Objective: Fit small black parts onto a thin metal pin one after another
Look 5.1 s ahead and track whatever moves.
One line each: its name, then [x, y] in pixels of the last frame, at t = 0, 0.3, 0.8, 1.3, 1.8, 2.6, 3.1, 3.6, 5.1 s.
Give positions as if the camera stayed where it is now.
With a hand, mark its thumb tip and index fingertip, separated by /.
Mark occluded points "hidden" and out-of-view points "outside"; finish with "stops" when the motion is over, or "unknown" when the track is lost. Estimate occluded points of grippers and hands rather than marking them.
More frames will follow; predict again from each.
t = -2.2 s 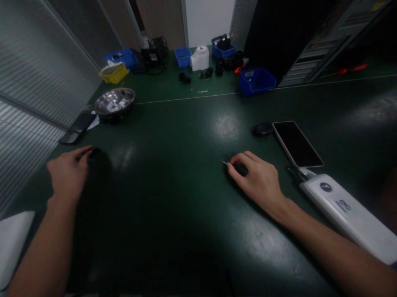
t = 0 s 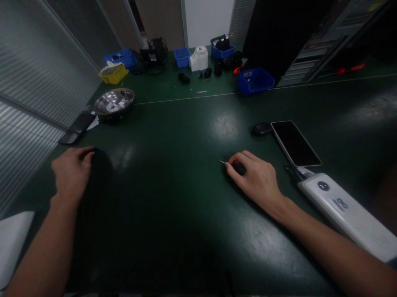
small black part with green circuit board: [93, 152] [93, 152] [90, 152] [91, 152] [174, 155] [204, 166] [207, 170] [207, 167] [197, 159]
black-handled tool with thin metal pin: [236, 167] [236, 168] [237, 167] [235, 168] [233, 170] [234, 172] [231, 174] [232, 173] [235, 169]
left hand: [93, 153]/[93, 148] [93, 154]/[92, 148] [92, 154]/[89, 152] [93, 153]/[90, 152] [169, 160]/[172, 151] [209, 169]/[213, 164] [210, 173]/[216, 168] [205, 171]/[217, 164] [196, 164]/[203, 154]
right hand: [229, 164]/[231, 166] [228, 164]/[230, 166] [228, 165]/[230, 166] [229, 165]/[230, 166] [226, 168]/[227, 168] [226, 170]/[227, 171] [224, 171]/[224, 173] [224, 171]/[224, 171] [228, 165]/[229, 167]

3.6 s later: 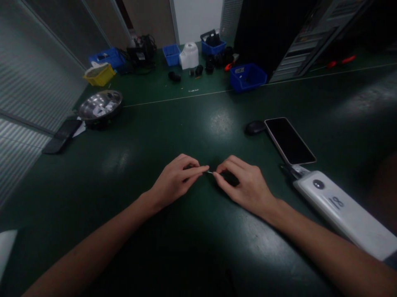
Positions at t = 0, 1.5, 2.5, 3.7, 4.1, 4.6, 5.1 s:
small black part with green circuit board: [200, 172] [190, 163] [63, 161] hidden [199, 170] [198, 175] [201, 178]
left hand: [199, 175]/[211, 168] [189, 169]/[196, 158] [68, 161]/[66, 159] unknown
right hand: [217, 175]/[218, 175] [222, 168]/[224, 169] [221, 169]/[223, 170] [221, 169]/[223, 171] [219, 172]/[221, 174] [216, 177]/[217, 177] [213, 181]/[214, 180]

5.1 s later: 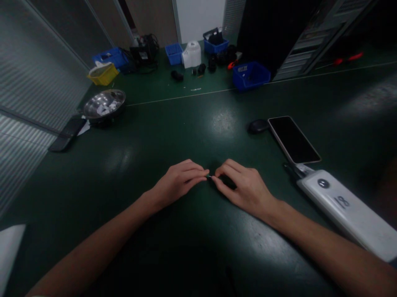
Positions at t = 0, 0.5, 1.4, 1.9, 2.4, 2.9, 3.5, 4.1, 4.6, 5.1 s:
small black part with green circuit board: [203, 177] [203, 175] [206, 172] [126, 153] [72, 164] [75, 164] [80, 163] [202, 170] [199, 172] [204, 177]
left hand: [203, 180]/[211, 175] [201, 180]/[213, 170] [207, 180]/[213, 172] [129, 158]/[127, 147] [73, 166]/[71, 162] unknown
right hand: [216, 179]/[216, 178] [218, 177]/[217, 177] [222, 172]/[224, 173] [222, 173]/[224, 173] [221, 173]/[223, 173] [221, 173]/[223, 174] [221, 173]/[223, 174] [221, 171]/[223, 173] [218, 176]/[220, 176] [216, 179]/[217, 178]

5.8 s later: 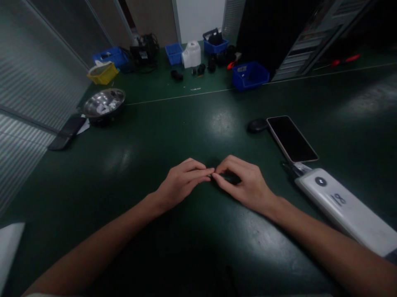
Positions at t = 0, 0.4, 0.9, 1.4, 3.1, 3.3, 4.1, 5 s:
small black part with green circuit board: [207, 176] [205, 172] [200, 168] [187, 162] [81, 164] [100, 166] [200, 173] [201, 177]
left hand: [207, 181]/[216, 171] [197, 174]/[214, 167] [193, 170]/[204, 163] [180, 168]/[189, 159] [80, 167]/[78, 164] unknown

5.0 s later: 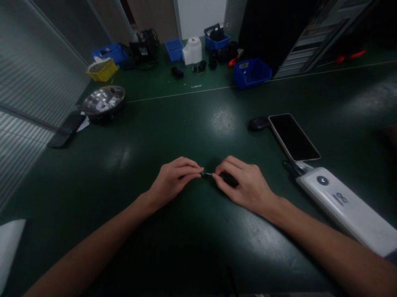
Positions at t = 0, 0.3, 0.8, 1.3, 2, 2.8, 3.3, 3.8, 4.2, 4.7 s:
small black part with green circuit board: [201, 175] [204, 177] [204, 177] [201, 175] [207, 173] [65, 164] [64, 165] [63, 165] [64, 166] [68, 164]
black-handled tool with thin metal pin: [225, 178] [224, 180] [223, 181] [226, 175] [230, 169] stops
left hand: [198, 176]/[205, 171] [200, 178]/[208, 173] [202, 182]/[210, 177] [201, 182]/[212, 167] [200, 180]/[212, 176] [61, 170]/[58, 167] unknown
right hand: [216, 176]/[217, 177] [215, 179]/[215, 179] [214, 182]/[213, 181] [217, 173]/[218, 175] [221, 166]/[222, 168] [220, 168]/[221, 169] stops

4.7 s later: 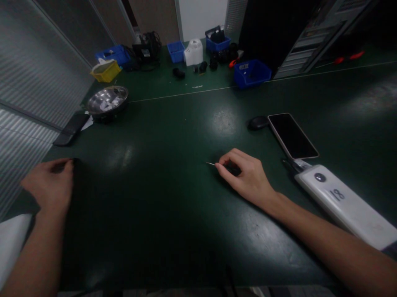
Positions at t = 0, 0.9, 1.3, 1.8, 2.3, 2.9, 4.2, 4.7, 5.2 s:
small black part with green circuit board: [73, 162] [72, 161] [171, 161] [204, 168] stops
left hand: [73, 161]/[68, 160] [70, 162]/[69, 161] [167, 166]/[172, 161] [196, 173]/[204, 172] [184, 168]/[187, 177] [183, 168]/[187, 178] [184, 170]/[185, 174] [183, 170]/[187, 174] [202, 171]/[207, 165]

